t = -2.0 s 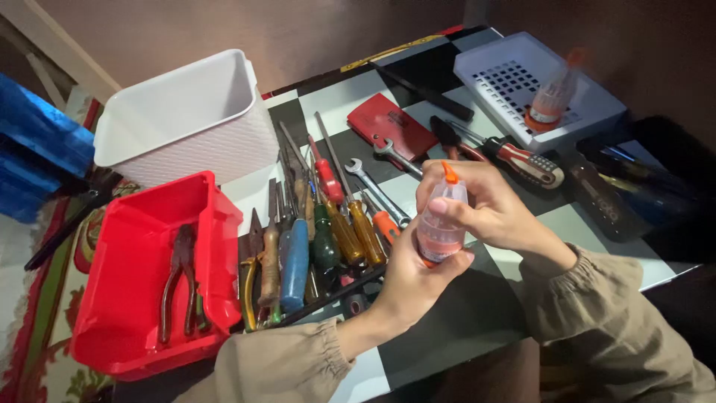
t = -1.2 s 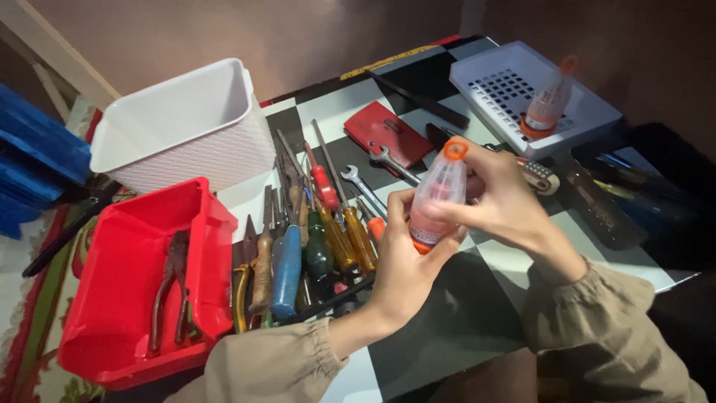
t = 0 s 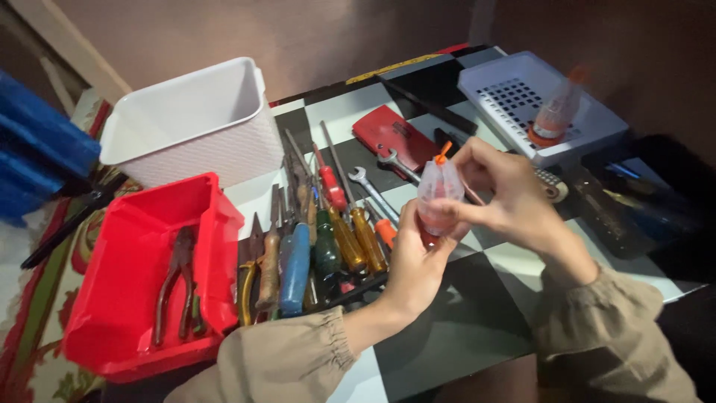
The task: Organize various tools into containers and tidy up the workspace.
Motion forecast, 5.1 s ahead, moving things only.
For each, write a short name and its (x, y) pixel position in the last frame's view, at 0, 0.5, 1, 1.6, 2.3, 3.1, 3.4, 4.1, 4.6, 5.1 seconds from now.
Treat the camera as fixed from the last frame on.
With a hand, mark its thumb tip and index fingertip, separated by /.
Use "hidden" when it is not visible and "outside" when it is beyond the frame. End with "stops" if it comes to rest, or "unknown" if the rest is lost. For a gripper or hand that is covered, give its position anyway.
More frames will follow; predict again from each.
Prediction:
orange screwdriver bit holder: (436, 224) (444, 229) (477, 240) (437, 212) (435, 208) (430, 205) (434, 205) (430, 206) stops
clear cap with orange loop: (440, 190) (452, 191) (490, 178) (452, 170) (460, 215) stops
small metal screwdriver bit: hidden hidden hidden hidden hidden hidden hidden (458, 183) (454, 161) (437, 181)
left hand: (463, 225)/(446, 206) (472, 233)/(456, 213) (477, 249)/(484, 214) (454, 223)/(432, 195) (453, 221)/(426, 192) (450, 216)/(426, 192) (451, 215)/(428, 190) (443, 216)/(427, 194) (439, 215)/(423, 193) (441, 217)/(429, 187)
right hand: (437, 204)/(454, 172) (474, 173)/(449, 160) (515, 152)/(471, 158) (465, 164)/(465, 162) (464, 208)/(478, 204) (485, 182)/(483, 169) (471, 175)/(459, 170) (468, 187)/(455, 146) (465, 161)/(455, 124) (446, 179)/(434, 164)

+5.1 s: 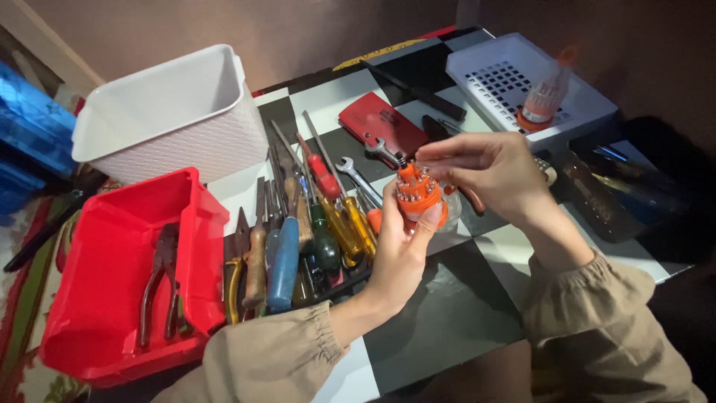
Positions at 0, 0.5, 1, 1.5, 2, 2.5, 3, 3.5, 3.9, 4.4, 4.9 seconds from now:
orange screwdriver bit holder: (420, 196) (421, 196) (418, 197) (418, 196) (420, 194) (436, 202) (437, 206) (437, 207) (429, 204) (424, 204) (434, 209)
clear cap with orange loop: (451, 209) (451, 209) (451, 209) (451, 209) (450, 205) (489, 120) (511, 152) (463, 166) (438, 169) (434, 164) (438, 176)
small metal screwdriver bit: (428, 170) (438, 156) (431, 193) (430, 192) hidden hidden hidden hidden hidden hidden hidden
left hand: (433, 207)/(421, 177) (439, 210)/(415, 168) (439, 208)/(416, 169) (440, 210)/(415, 170) (436, 209)/(417, 173) (461, 222)/(434, 167) (461, 224)/(435, 185) (459, 223)/(441, 183) (450, 217)/(435, 182) (448, 215)/(436, 192) (457, 224)/(443, 193)
right hand: (438, 168)/(426, 153) (462, 155)/(456, 144) (444, 202)/(439, 190) (439, 202)/(443, 192) (447, 227)/(429, 180) (496, 122)/(509, 94) (503, 170)/(490, 113) (476, 167)/(453, 132) (449, 166)/(428, 137) (456, 156)/(421, 124) (468, 151)/(428, 138)

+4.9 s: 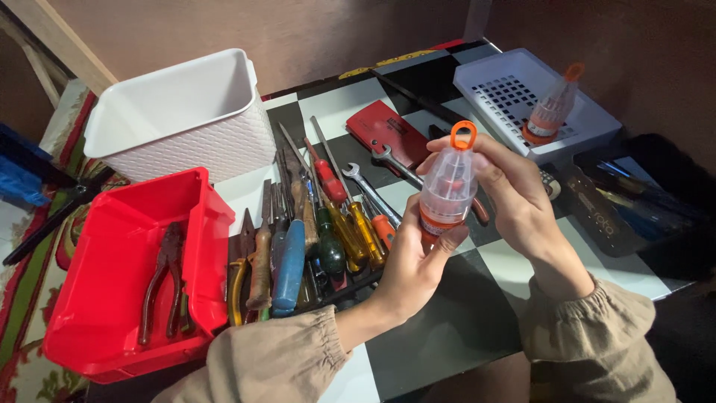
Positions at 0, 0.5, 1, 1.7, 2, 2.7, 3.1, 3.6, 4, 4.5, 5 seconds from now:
orange screwdriver bit holder: (441, 214) (454, 230) (435, 219) (438, 222) (435, 223) (436, 223) (446, 233) (444, 230) (453, 247) (471, 250) (455, 233)
clear cap with orange loop: (451, 179) (464, 190) (448, 184) (445, 187) (444, 186) (441, 190) (453, 200) (458, 192) (466, 219) (486, 209) (470, 197)
left hand: (463, 229)/(450, 198) (486, 256)/(467, 211) (465, 230)/(453, 198) (469, 232)/(449, 211) (466, 226)/(448, 209) (467, 228)/(449, 204) (473, 240)/(460, 198) (479, 235)/(462, 198) (479, 267)/(471, 212) (489, 286)/(490, 257) (483, 254)/(483, 220)
right hand: (477, 157)/(437, 143) (489, 168)/(459, 150) (461, 193)/(440, 148) (460, 191)/(439, 145) (453, 194)/(445, 158) (454, 198)/(456, 176) (459, 215)/(474, 179) (452, 212)/(458, 143) (472, 225)/(443, 170) (511, 198)/(457, 147) (494, 188)/(467, 144)

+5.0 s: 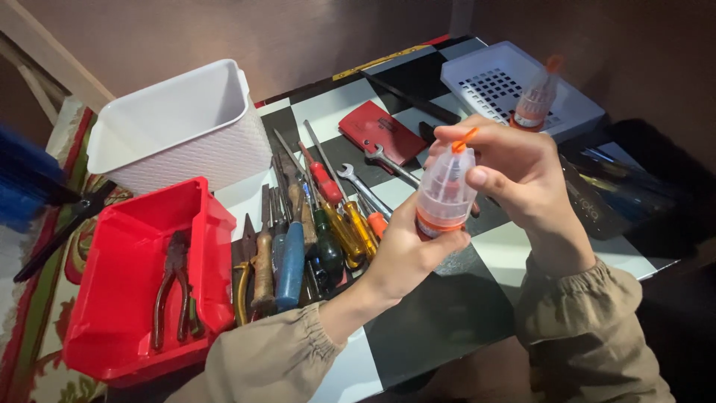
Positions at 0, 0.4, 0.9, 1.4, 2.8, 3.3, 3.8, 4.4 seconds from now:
orange screwdriver bit holder: (441, 219) (432, 213) (433, 211) (435, 210) (477, 125) (524, 92) (507, 61) (504, 83)
clear cap with orange loop: (449, 184) (445, 177) (440, 173) (439, 169) (490, 101) (522, 63) (503, 38) (506, 60)
left hand: (468, 238)/(467, 206) (463, 224)/(449, 195) (466, 215)/(445, 195) (468, 219)/(449, 178) (479, 163)/(485, 106) (508, 108)/(506, 61) (515, 69)/(491, 40) (498, 88)/(491, 54)
right hand: (470, 174)/(445, 134) (435, 192)/(437, 127) (447, 202)/(430, 150) (451, 203)/(448, 137) (465, 146)/(493, 91) (516, 98)/(559, 24) (494, 148)/(516, 108) (491, 145)/(519, 107)

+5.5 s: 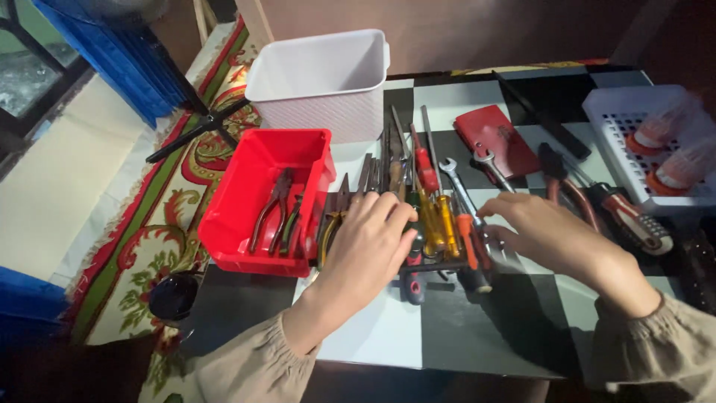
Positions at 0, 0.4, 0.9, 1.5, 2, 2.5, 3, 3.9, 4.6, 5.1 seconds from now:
shiny combination wrench: (465, 198) (465, 198) (465, 198) (480, 192) (485, 157) (509, 214) (584, 274) (617, 274) (530, 255) (501, 258)
left hand: (415, 236)/(408, 221) (426, 232)/(423, 199) (444, 206)/(441, 204) (475, 201)/(456, 176) (486, 165)/(494, 181) (519, 204)/(527, 198) (588, 257)/(614, 257) (620, 259)/(645, 260) (522, 236)/(529, 224) (502, 241)/(513, 235)
right hand: (491, 241)/(479, 215) (472, 174)/(476, 176) (450, 185)/(466, 175) (462, 166)/(476, 166) (524, 133)/(509, 148) (514, 233)/(522, 234) outside outside (522, 208)/(524, 200) (506, 193)/(525, 190)

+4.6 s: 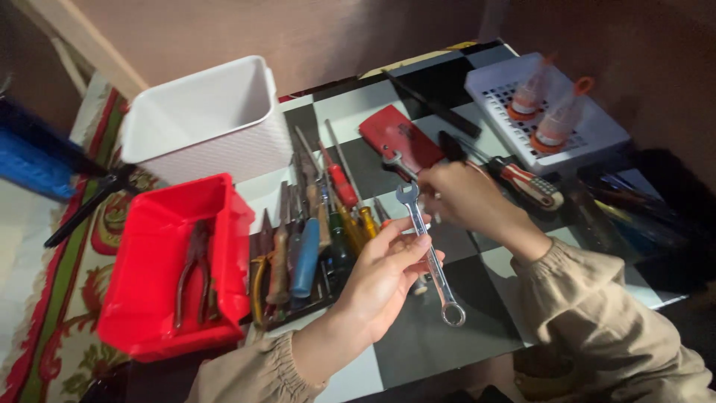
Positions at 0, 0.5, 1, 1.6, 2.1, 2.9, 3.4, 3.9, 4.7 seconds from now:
shiny combination wrench: (432, 255) (407, 269) (367, 294) (346, 303) (239, 313) (181, 267) (198, 252) (196, 248) hidden
dark open-end wrench: (409, 174) (409, 177) (407, 181) (351, 263) (248, 304) (192, 252) (206, 234) (203, 238) hidden
orange and black screwdriver: (390, 247) (390, 247) (390, 247) (390, 247) (390, 247) (409, 245) (401, 247) (409, 252) (167, 236)
left hand: (421, 238)/(427, 221) (401, 252)/(414, 239) (357, 269)/(375, 254) (347, 253)/(359, 247) (234, 286)/(261, 283) (181, 233)/(200, 231) (200, 230)/(197, 229) (203, 251)/(182, 232) (200, 252)/(186, 237)
right hand: (424, 202)/(425, 194) (411, 188)/(427, 181) (426, 185)/(415, 197) (358, 279)/(369, 280) (379, 240)/(386, 226) (380, 229)/(397, 221) (370, 233)/(388, 226) (380, 240)/(396, 232) (114, 211)/(136, 203)

